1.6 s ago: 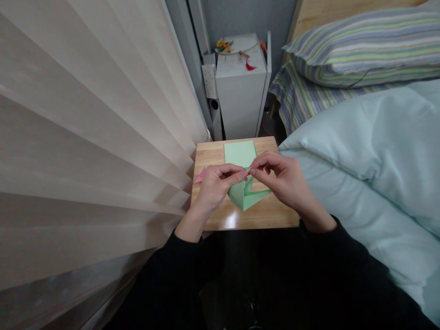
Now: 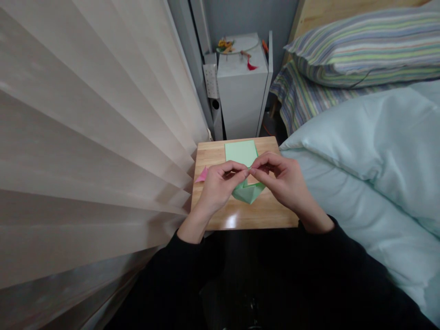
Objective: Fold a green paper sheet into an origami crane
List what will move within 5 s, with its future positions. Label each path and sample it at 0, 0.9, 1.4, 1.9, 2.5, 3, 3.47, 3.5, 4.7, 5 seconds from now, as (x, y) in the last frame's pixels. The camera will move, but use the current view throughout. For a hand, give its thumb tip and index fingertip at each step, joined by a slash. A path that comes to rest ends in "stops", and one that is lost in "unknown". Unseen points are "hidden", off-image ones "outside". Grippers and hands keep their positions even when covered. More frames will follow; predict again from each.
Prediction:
left hand: (252, 172)/(250, 174) (252, 173)/(252, 175) (252, 175)/(252, 176) (252, 180)/(250, 179) (256, 182)/(246, 176) (252, 185)/(244, 180) (250, 182)/(245, 178) (250, 182)/(245, 178) (253, 178)/(248, 177) (251, 182)/(245, 181)
right hand: (249, 170)/(252, 173) (253, 167)/(256, 173) (251, 168)/(254, 173) (251, 169)/(253, 174) (246, 172)/(250, 176) (267, 155)/(269, 158) (245, 174)/(252, 180) (245, 174)/(253, 180) (253, 171)/(259, 179) (252, 173)/(259, 183)

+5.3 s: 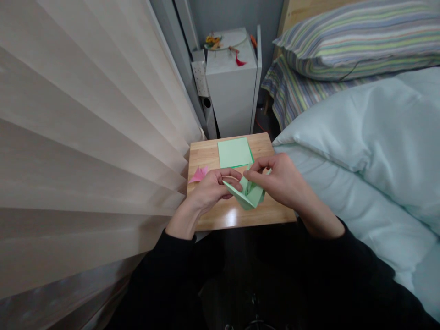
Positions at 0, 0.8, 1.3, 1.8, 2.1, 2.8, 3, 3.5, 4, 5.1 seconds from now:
green folded origami paper: (247, 192) (248, 193) (249, 193) (248, 188) (244, 185) (238, 170) (237, 167) (241, 193) (246, 202) (245, 183)
left hand: (244, 188)/(241, 183) (240, 193)/(237, 189) (243, 193)/(239, 188) (245, 189)/(240, 186) (243, 183)/(235, 182) (234, 169)/(227, 171) (233, 168)/(227, 170) (216, 154)/(224, 163) (249, 191)/(240, 188) (247, 174)/(243, 176)
right hand: (245, 174)/(250, 184) (242, 180)/(254, 191) (239, 179)/(251, 190) (241, 177)/(245, 183) (242, 171)/(246, 177) (245, 169)/(247, 162) (245, 164)/(252, 150) (242, 175)/(248, 173) (243, 181)/(247, 180) (241, 172)/(245, 173)

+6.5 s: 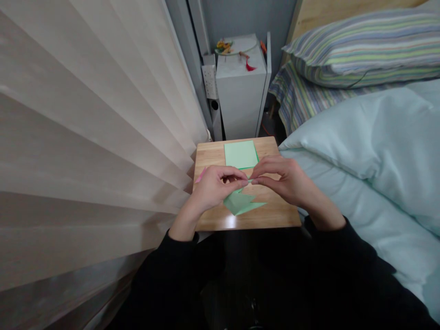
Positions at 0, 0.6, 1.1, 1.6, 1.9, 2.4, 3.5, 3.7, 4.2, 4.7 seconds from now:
green folded origami paper: (240, 199) (242, 195) (246, 188) (246, 194) (250, 199) (254, 203) (254, 192) (254, 188) (247, 168) (248, 167)
left hand: (249, 183)/(248, 183) (247, 181)/(248, 183) (244, 180)/(244, 180) (245, 183)/(247, 184) (253, 193)/(250, 188) (254, 193)/(252, 188) (254, 189)/(248, 184) (251, 183)/(250, 181) (240, 169)/(239, 169) (242, 171)/(243, 174)
right hand: (249, 179)/(250, 184) (252, 179)/(257, 185) (254, 177)/(260, 182) (254, 177)/(259, 183) (251, 181)/(257, 189) (253, 180)/(258, 189) (258, 175)/(265, 183) (254, 174)/(260, 179) (255, 175)/(254, 168) (255, 171)/(253, 175)

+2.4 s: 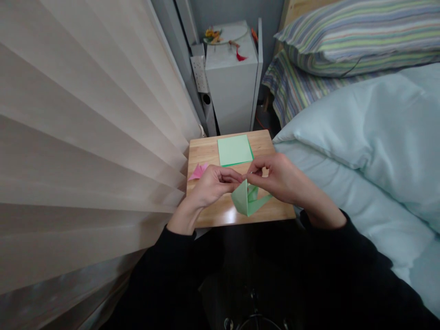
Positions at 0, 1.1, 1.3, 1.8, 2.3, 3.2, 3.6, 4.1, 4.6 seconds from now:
green folded origami paper: (246, 198) (246, 188) (246, 183) (238, 163) (239, 163) (237, 175) (236, 177) (237, 181) (246, 164)
left hand: (246, 189)/(244, 183) (246, 185)/(241, 180) (243, 179)/(242, 176) (232, 165)/(231, 165) (233, 166)/(234, 170) (244, 171)/(236, 174) (242, 170)/(233, 175) (244, 172)/(239, 177) (242, 173)/(235, 149)
right hand: (244, 176)/(250, 184) (249, 170)/(256, 177) (246, 169)/(252, 174) (247, 170)/(246, 163) (246, 166)/(245, 170) (238, 174)/(238, 178) (237, 176)/(237, 181) (233, 179)/(238, 185) (240, 167)/(249, 175)

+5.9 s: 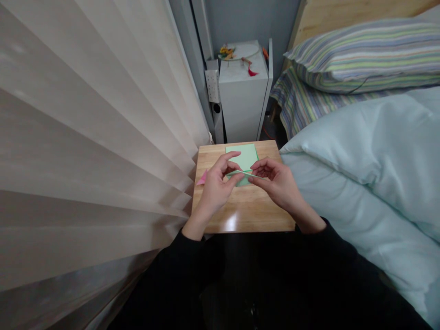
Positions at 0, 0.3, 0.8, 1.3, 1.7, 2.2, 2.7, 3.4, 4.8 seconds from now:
green folded origami paper: (243, 177) (246, 175) (246, 172) (248, 172) (242, 167) (246, 171) (248, 177) (249, 182) (243, 181)
left hand: (244, 175)/(242, 155) (244, 176)/(247, 160) (242, 173)/(243, 171) (247, 173)/(248, 176) (241, 169)/(239, 153) (242, 171)/(241, 170) (249, 175)/(246, 178) (247, 185)/(242, 181) (243, 183)/(238, 179)
right hand: (247, 178)/(252, 170) (254, 176)/(252, 171) (253, 171)/(257, 172) (250, 174)/(251, 175) (253, 172)/(252, 168) (253, 171)/(254, 173) (246, 177)/(250, 181) (255, 171)/(259, 171) (244, 185)/(246, 174)

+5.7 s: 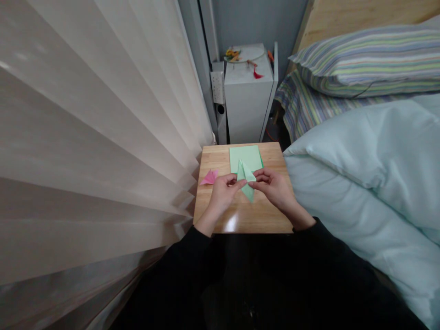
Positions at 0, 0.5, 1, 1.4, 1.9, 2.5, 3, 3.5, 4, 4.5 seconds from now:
green folded origami paper: (246, 181) (247, 180) (242, 185) (240, 185) (245, 181) (245, 194) (242, 180) (245, 191) (245, 186) (248, 182)
left hand: (251, 180)/(235, 190) (240, 170)/(240, 184) (239, 177)/(242, 170) (235, 189)/(246, 172) (247, 180)/(245, 177) (243, 182)/(245, 184) (243, 179)/(237, 188) (237, 189)/(239, 188) (248, 194)/(244, 188) (245, 182)/(245, 187)
right hand: (248, 183)/(252, 179) (251, 179)/(256, 184) (250, 184)/(245, 180) (250, 184)/(247, 184) (250, 177)/(256, 171) (248, 188)/(250, 190) (244, 185)/(249, 187) (248, 194)/(254, 200) (245, 188)/(247, 195) (249, 183)/(251, 189)

